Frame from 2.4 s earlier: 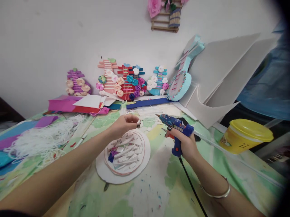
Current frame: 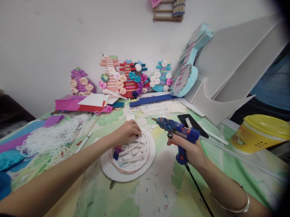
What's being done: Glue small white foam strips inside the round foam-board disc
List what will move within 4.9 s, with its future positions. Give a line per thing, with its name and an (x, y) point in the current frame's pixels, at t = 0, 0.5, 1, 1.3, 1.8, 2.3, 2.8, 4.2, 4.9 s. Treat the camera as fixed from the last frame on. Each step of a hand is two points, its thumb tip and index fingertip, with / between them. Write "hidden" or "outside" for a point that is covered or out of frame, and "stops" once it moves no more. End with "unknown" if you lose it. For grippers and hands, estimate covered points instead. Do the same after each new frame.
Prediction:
blue hot glue gun: (180, 132) (179, 131) (182, 128) (185, 126) (179, 132) (177, 134) (177, 133) (173, 134) (171, 134)
small white foam strip: hidden hidden hidden (153, 128) (147, 119) (147, 122) (133, 116) (128, 139) hidden
left hand: (140, 135)/(144, 138) (138, 139)/(144, 139) (144, 124)/(145, 124) (154, 128)/(153, 126) (146, 119)/(148, 117) (147, 122)/(148, 119) (132, 118)/(133, 115) (129, 141)/(132, 132) (129, 138)/(132, 134)
right hand: (170, 135)/(170, 144) (169, 134)/(169, 143) (174, 130)/(173, 139) (176, 129)/(174, 136) (169, 135)/(170, 142) (167, 137)/(172, 147) (167, 137)/(167, 143) (165, 138)/(165, 144) (163, 138)/(164, 144)

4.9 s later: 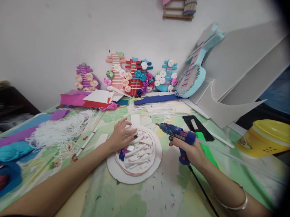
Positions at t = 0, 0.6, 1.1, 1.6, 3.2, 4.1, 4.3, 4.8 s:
blue hot glue gun: (180, 134) (200, 122) (206, 120) (205, 120) (209, 119) (186, 129) (177, 136) (165, 146)
small white foam piece: hidden hidden hidden hidden (174, 113) (129, 132) (118, 130) (128, 140)
left hand: (135, 136)/(137, 132) (148, 117)/(149, 116) (170, 122)/(171, 122) (165, 124)/(171, 123) (177, 109)/(174, 109) (129, 129)/(132, 127) (118, 128)/(120, 126) (127, 144)/(128, 137)
right hand: (171, 138)/(172, 144) (192, 122)/(189, 129) (197, 120)/(194, 126) (197, 119)/(195, 125) (201, 119)/(198, 125) (178, 131)/(176, 138) (170, 138)/(169, 146) (157, 151)/(157, 153)

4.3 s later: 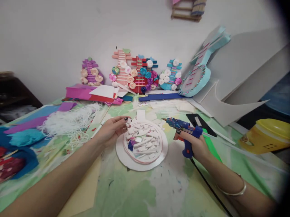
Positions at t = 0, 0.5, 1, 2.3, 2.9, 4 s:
blue hot glue gun: (185, 129) (175, 137) (175, 142) (183, 135) (185, 133) (186, 133)
small white foam piece: (128, 122) (139, 131) (143, 137) (132, 123) (132, 135) (131, 141)
left hand: (128, 120)/(130, 119) (138, 134)/(138, 128) (144, 141)/(143, 131) (133, 127)/(131, 121) (132, 136)/(134, 136) (129, 142)/(135, 142)
right hand: (178, 131)/(177, 138) (167, 141)/(166, 143) (167, 147)/(170, 155) (174, 138)/(174, 143) (176, 137)/(175, 142) (177, 137)/(176, 142)

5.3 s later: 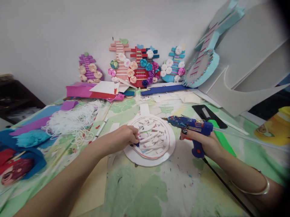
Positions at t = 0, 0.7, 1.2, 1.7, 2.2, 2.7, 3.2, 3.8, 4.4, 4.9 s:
blue hot glue gun: (193, 127) (193, 128) (191, 128) (190, 135) (189, 144) (189, 145) (190, 143) (190, 148) (211, 125) (209, 126)
small white foam piece: (138, 136) (141, 133) (142, 133) (141, 130) (149, 139) (148, 134) (149, 138) (148, 134) (127, 115) (140, 127)
left hand: (136, 141)/(137, 148) (141, 139)/(138, 147) (139, 139)/(141, 145) (141, 132)/(143, 119) (150, 140)/(151, 129) (149, 135)/(147, 126) (149, 138)/(149, 130) (149, 132)/(146, 126) (128, 114)/(125, 111) (142, 129)/(142, 127)

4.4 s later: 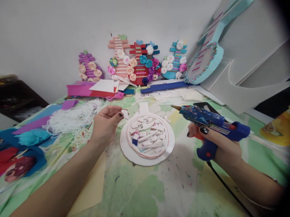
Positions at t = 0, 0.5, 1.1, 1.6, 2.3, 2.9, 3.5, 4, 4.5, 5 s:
blue hot glue gun: (212, 124) (210, 125) (208, 125) (208, 125) (205, 125) (216, 117) (218, 116) (209, 121) (201, 126) (191, 136)
small white foam piece: (125, 114) (138, 126) (138, 125) hidden hidden hidden hidden hidden hidden hidden
small white foam strip: hidden hidden hidden hidden hidden hidden (167, 117) (150, 115) (142, 120) (150, 126)
left hand: (125, 113)/(122, 109) (140, 127)/(140, 126) (140, 124)/(141, 122) (144, 126)/(146, 125) (139, 130)/(145, 131) (140, 120)/(147, 122) (163, 115)/(168, 117) (152, 117)/(150, 116) (145, 123)/(140, 123) (151, 129)/(147, 130)
right hand: (200, 129)/(195, 133) (198, 129)/(193, 133) (197, 131)/(192, 134) (197, 131)/(192, 135) (194, 130)/(190, 135) (204, 121)/(199, 127) (206, 118)/(199, 124) (198, 125)/(194, 130) (188, 130)/(187, 135) (181, 142)/(182, 145)

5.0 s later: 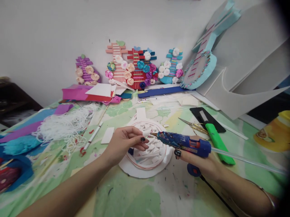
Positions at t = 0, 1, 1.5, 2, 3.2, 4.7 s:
blue hot glue gun: (186, 145) (187, 138) (190, 137) (190, 138) (200, 125) (186, 147)
small white foam strip: (146, 134) (141, 130) (143, 128) (145, 127) hidden hidden
left hand: (146, 136)/(143, 137) (142, 131)/(141, 130) (140, 129)/(145, 130) (140, 131)/(147, 133) (154, 123)/(156, 124) (147, 142)/(146, 140)
right hand: (177, 151)/(178, 153) (178, 143)/(181, 149) (180, 142)/(180, 147) (180, 144)/(178, 147) (189, 127)/(188, 134) (178, 155)/(179, 153)

